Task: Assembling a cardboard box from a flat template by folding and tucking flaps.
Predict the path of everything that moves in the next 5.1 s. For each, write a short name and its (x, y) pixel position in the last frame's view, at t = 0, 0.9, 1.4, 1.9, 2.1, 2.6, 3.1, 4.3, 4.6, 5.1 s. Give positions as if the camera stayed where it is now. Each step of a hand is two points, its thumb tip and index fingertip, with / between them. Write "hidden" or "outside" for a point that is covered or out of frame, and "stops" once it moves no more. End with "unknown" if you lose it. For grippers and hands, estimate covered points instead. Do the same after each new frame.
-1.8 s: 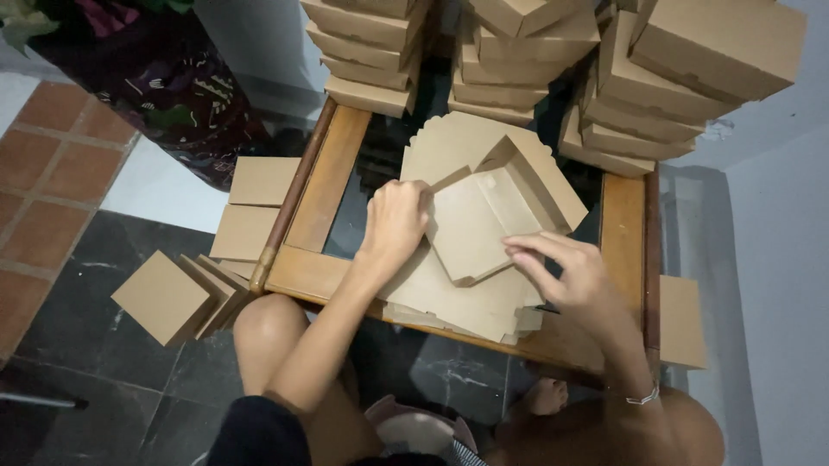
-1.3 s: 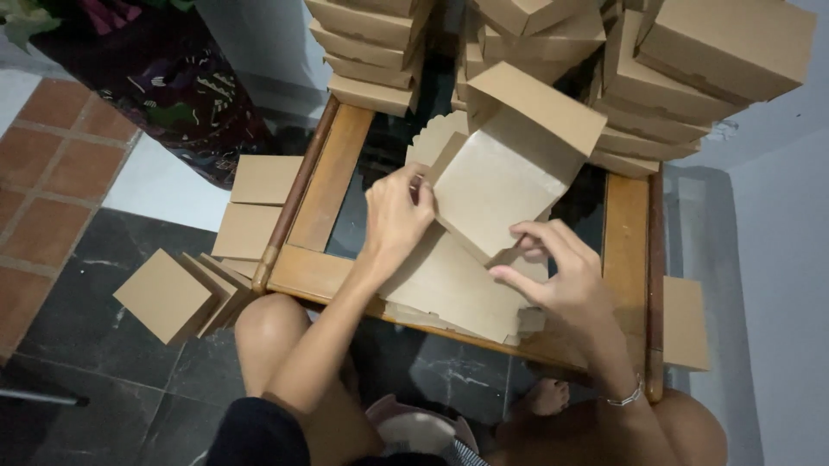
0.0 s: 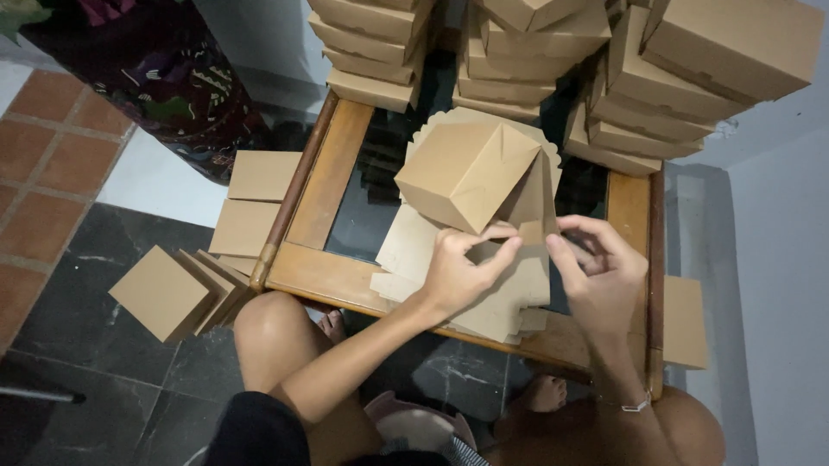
brown cardboard box: (479, 181) (484, 168) (471, 172) (469, 172) (470, 172) (470, 175) (467, 183) (455, 207) (447, 210) (448, 212)
left hand: (518, 244)/(524, 241) (513, 234)/(516, 224) (515, 232)/(514, 215) (511, 231)/(514, 220) (510, 231)/(513, 221) (513, 229)/(515, 218) (525, 241)/(531, 222) (523, 236)/(524, 226) stops
right hand: (546, 238)/(556, 220) (529, 244)/(534, 234) (527, 241)/(530, 230) (524, 235)/(527, 226) (525, 235)/(526, 227) (523, 233)/(522, 230) (543, 231)/(546, 228) (528, 234)/(533, 228) stops

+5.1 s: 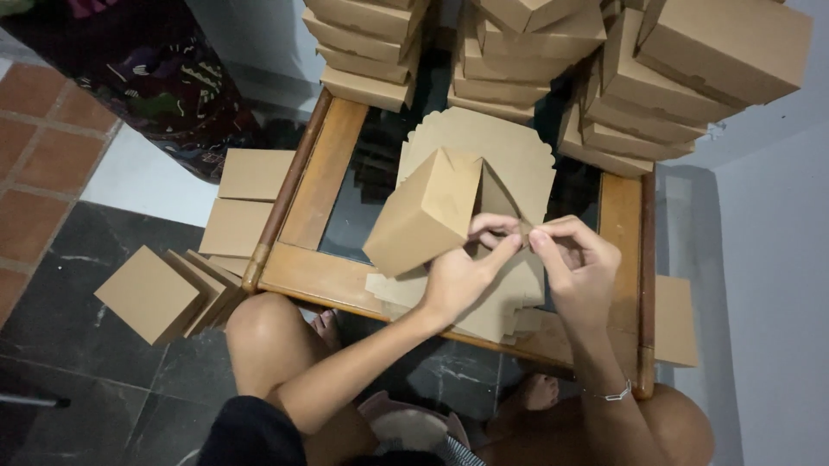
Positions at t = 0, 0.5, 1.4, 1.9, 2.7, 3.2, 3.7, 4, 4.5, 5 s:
brown cardboard box: (447, 211) (443, 212) (472, 225) (482, 225) (481, 209) (480, 211) (502, 191) (511, 196) (528, 226) (516, 238)
left hand: (519, 236)/(519, 223) (507, 237)/(516, 225) (482, 235)/(474, 165) (486, 241)/(476, 166) (479, 205)/(447, 152) (477, 203)/(446, 153) (427, 158)/(421, 132) (460, 176)/(446, 137) (500, 314)/(517, 201) (492, 296)/(502, 219)
right hand: (533, 231)/(530, 232) (509, 232)/(523, 221) (523, 236)/(530, 221) (528, 229)/(532, 223) (537, 207)/(531, 200) (535, 207)/(527, 201) (568, 298)/(627, 151) (500, 308)/(602, 160) (521, 319)/(594, 168) (524, 331)/(561, 178)

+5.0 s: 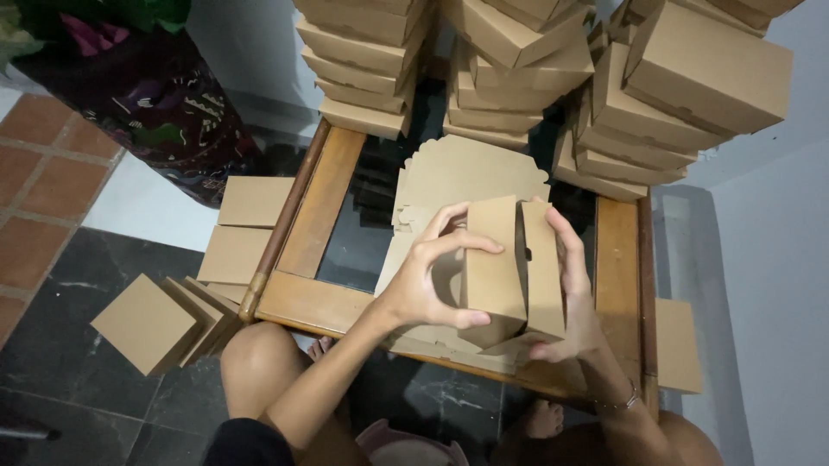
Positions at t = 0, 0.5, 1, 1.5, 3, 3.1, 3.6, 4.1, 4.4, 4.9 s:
brown cardboard box: (512, 269) (511, 272) (524, 273) (514, 275) (510, 244) (520, 246) (514, 250) (509, 248) (502, 248) (490, 231)
left hand: (489, 329)/(497, 251) (489, 331)/(497, 257) (490, 340)/(501, 260) (494, 338)/(502, 261) (471, 239)/(452, 200) (470, 238)/(430, 186) (478, 245)/(457, 184) (474, 242)/(454, 183) (467, 243)/(450, 188) (459, 237)/(436, 171)
right hand: (523, 365)/(555, 208) (524, 366)/(550, 206) (551, 348)/(573, 193) (549, 360)/(553, 203) (519, 273)/(561, 207) (549, 262)/(572, 205) (557, 244)/(560, 206) (548, 245)/(555, 204) (531, 253)/(550, 206) (510, 270)/(536, 224)

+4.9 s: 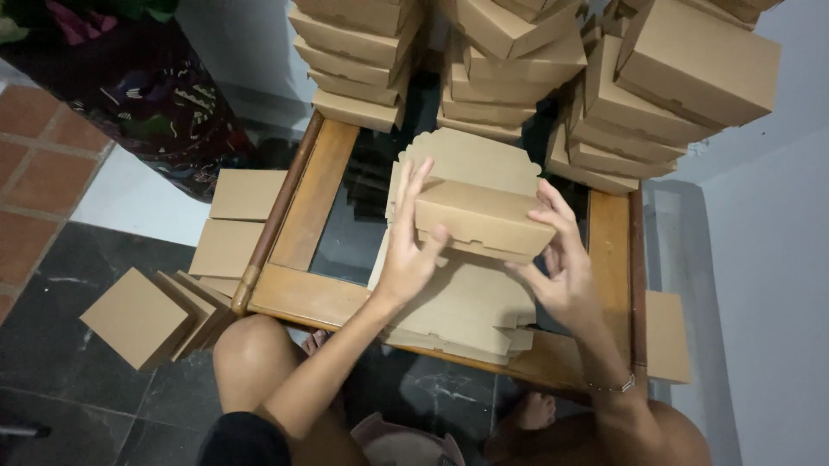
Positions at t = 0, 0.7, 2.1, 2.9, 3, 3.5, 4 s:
brown cardboard box: (483, 220) (499, 229) (540, 206) (626, 185) (681, 149) (781, 25) (754, 14)
left hand: (453, 225)/(430, 160) (478, 275)/(447, 182) (505, 257)/(493, 138) (494, 281)/(491, 179) (492, 289)/(503, 209) (484, 281)/(499, 227) (484, 279)/(497, 226)
right hand: (503, 259)/(529, 214) (537, 283)/(573, 189) (552, 271)/(591, 173) (617, 257)/(685, 173) (662, 233)/(752, 144) (825, 63)/outside (793, 43)/outside

